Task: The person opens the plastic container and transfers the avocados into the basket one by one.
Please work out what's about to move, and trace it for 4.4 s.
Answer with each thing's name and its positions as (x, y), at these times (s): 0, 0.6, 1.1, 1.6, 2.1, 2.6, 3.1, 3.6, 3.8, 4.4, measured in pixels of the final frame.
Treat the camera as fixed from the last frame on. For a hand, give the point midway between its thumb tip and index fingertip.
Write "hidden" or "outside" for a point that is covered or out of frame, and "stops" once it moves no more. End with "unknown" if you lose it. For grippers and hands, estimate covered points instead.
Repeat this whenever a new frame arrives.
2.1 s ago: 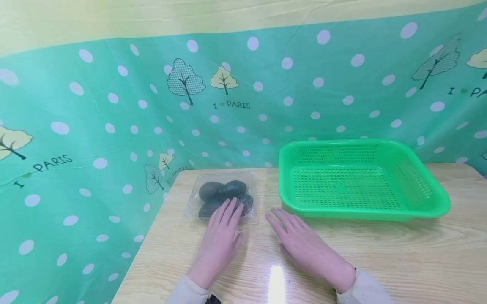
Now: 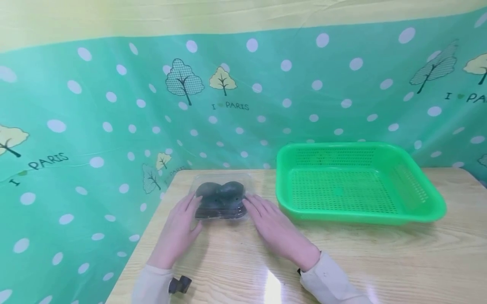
left hand: (196, 210) (185, 210) stops
right hand: (249, 211) (247, 213) (242, 210) (241, 205) (236, 210) (235, 210) (236, 210) (233, 209) stops

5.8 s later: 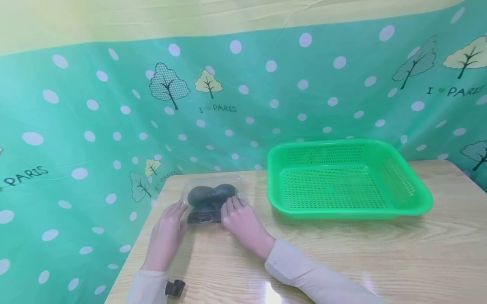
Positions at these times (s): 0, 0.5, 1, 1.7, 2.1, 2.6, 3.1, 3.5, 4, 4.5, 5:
clear plastic clamshell container: (212, 200) (211, 199) (211, 200) (210, 200) (210, 199) (212, 199) (212, 199) (213, 197) (213, 194) (213, 192) (215, 188)
left hand: (181, 216) (179, 211) (176, 208) (174, 197) (173, 194) (170, 187) (166, 184) (165, 176) (165, 171) (166, 163) (169, 159)
right hand: (225, 208) (224, 208) (225, 205) (222, 199) (222, 193) (225, 189) (232, 183) (236, 175) (234, 166) (235, 161) (236, 157)

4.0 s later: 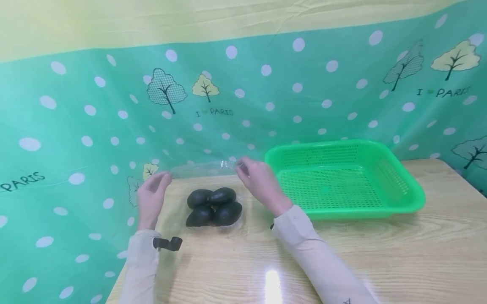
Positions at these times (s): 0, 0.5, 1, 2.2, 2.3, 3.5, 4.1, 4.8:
clear plastic clamshell container: (212, 197) (211, 194) (213, 190) (215, 187) stops
left hand: (163, 175) (164, 167) (167, 162) (170, 167) (172, 171) (173, 192) (174, 199) (176, 205)
right hand: (232, 168) (233, 163) (234, 159) (231, 166) (229, 169) (223, 205) (224, 214) (221, 214)

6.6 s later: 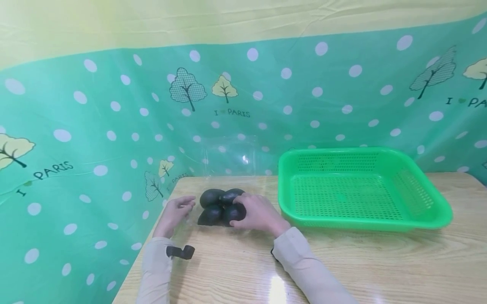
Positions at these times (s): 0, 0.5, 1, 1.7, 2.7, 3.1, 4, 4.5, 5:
dark avocado: (236, 214) (236, 211) (235, 208) (242, 202) (266, 191) (280, 188) (300, 186) (305, 195) (305, 202)
right hand: (229, 215) (228, 212) (227, 210) (234, 204) (259, 190) (273, 189) (297, 184) (301, 197) (300, 204)

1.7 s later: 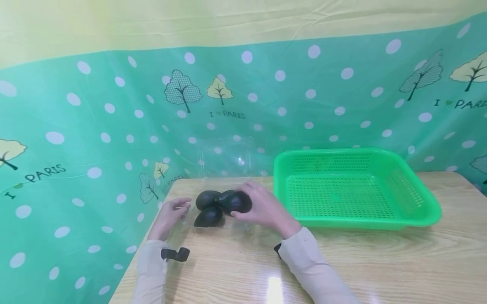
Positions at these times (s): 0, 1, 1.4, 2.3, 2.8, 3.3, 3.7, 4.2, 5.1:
dark avocado: (238, 203) (261, 192) (275, 188) (295, 187) (300, 195) (300, 202) (300, 204) stops
right hand: (230, 205) (255, 191) (268, 189) (292, 185) (296, 197) (295, 205) (296, 205) (295, 197) (273, 185)

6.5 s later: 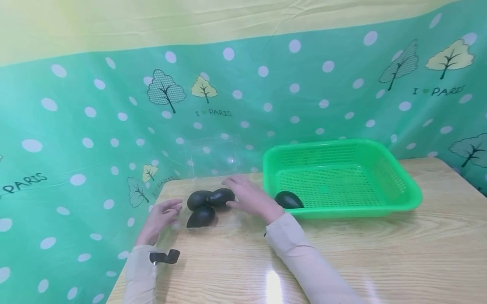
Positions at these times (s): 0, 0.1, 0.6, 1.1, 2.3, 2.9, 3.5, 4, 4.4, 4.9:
dark avocado: (221, 197) (221, 197) (220, 198) (218, 200) (217, 200) (219, 195) (229, 190) (237, 184) (241, 179) (251, 175)
right hand: (221, 195) (219, 196) (215, 200) (213, 201) (211, 203) (212, 197) (223, 190) (231, 185) (236, 181) (246, 177)

